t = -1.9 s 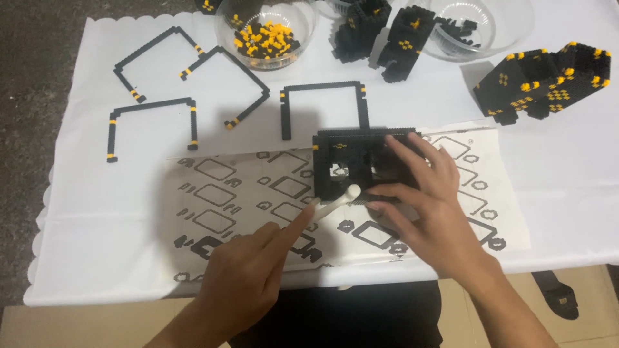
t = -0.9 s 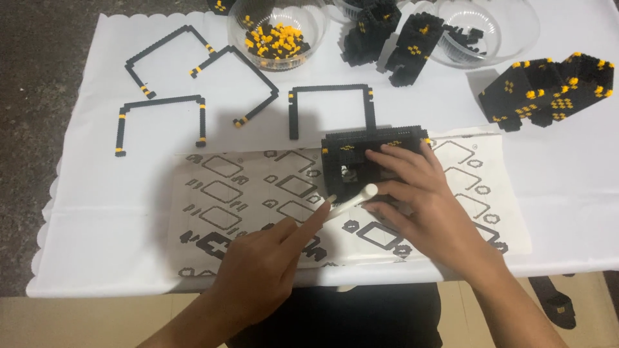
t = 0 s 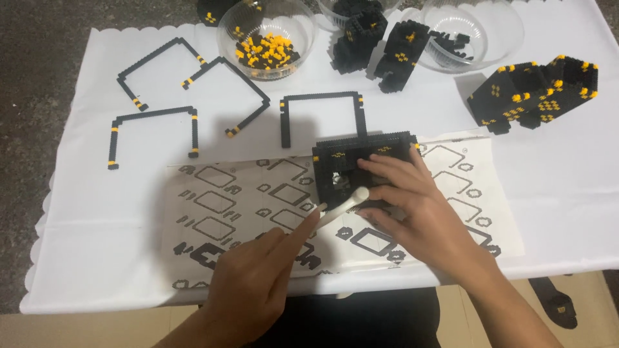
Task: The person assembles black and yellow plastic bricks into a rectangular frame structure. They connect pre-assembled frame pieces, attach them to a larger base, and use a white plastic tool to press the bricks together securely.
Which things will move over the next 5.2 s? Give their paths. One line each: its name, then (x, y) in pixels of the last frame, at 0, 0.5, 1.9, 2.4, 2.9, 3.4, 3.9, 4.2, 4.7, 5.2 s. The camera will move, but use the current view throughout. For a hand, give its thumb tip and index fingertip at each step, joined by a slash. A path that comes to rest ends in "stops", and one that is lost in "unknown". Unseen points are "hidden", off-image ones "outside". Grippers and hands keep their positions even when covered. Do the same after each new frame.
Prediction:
small white plastic mallet: (340, 208) (347, 207) (316, 215) (316, 212) (327, 228) (318, 209) (304, 198) (311, 202) (320, 198) (303, 188)
black and yellow box-shaped brick assembly: (367, 172) (366, 171) (368, 172) (372, 176) stops
left hand: (288, 252)/(313, 215) (288, 253)/(318, 216) (266, 264)/(291, 224) (270, 253)/(291, 218) (277, 265)/(307, 230) (271, 252)/(294, 217) (259, 243)/(288, 202) (261, 242)/(291, 207) (265, 239)/(301, 199) (256, 232)/(284, 192)
right hand: (361, 217)/(365, 205) (361, 216)/(365, 206) (347, 220)/(343, 208) (363, 227)/(356, 212) (374, 230)/(367, 219) (358, 243)/(357, 217) stops

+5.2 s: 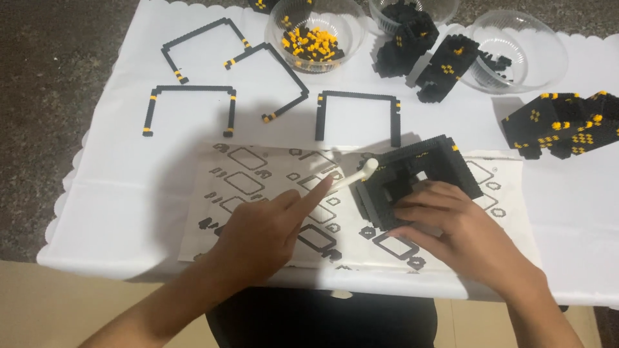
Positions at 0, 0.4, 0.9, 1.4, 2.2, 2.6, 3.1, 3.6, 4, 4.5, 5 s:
small white plastic mallet: (348, 180) (355, 176) (319, 169) (309, 159) (327, 166) stops
black and yellow box-shaped brick assembly: (417, 182) (416, 183) (421, 186) (424, 189) (425, 199) (469, 188) (537, 213) (511, 203) (486, 175) (446, 180) (447, 196)
left hand: (290, 217)/(325, 182) (300, 209)/(334, 176) (307, 191)/(316, 155) (287, 173)/(301, 156) (366, 192)/(373, 163) (412, 216)/(420, 173) (456, 295)/(476, 233) (430, 256)/(470, 220) (387, 192)/(420, 146) (369, 174)/(386, 135) (376, 190)/(394, 143)
right hand: (395, 241)/(392, 218) (395, 240)/(393, 218) (404, 243)/(400, 225) (423, 234)/(524, 174) (473, 209)/(489, 178) (494, 226)/(514, 155) outside (563, 207)/(596, 176) (492, 229)/(571, 161) (458, 219)/(508, 164) (438, 260)/(529, 150)

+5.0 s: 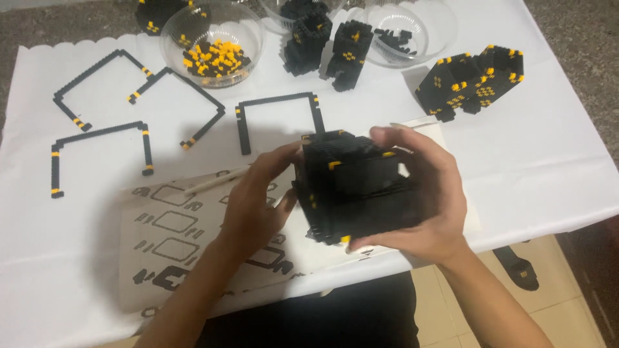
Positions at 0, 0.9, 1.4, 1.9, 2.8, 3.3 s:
small white plastic mallet: (221, 180) (219, 184) (208, 181) (243, 175) (241, 206) (245, 227)
black and yellow box-shaped brick assembly: (356, 189) (350, 190) (323, 198) (326, 185) (319, 189) (322, 191)
left hand: (303, 195)/(297, 149) (206, 193)/(203, 173) (209, 181)/(205, 174) (222, 208)/(247, 196) (221, 247)/(263, 204) (229, 256)/(269, 220)
right hand: (355, 256)/(403, 132) (325, 214)/(296, 206) (315, 213)/(272, 159) (310, 189)/(284, 159) (306, 191)/(279, 169) (306, 194)/(278, 169)

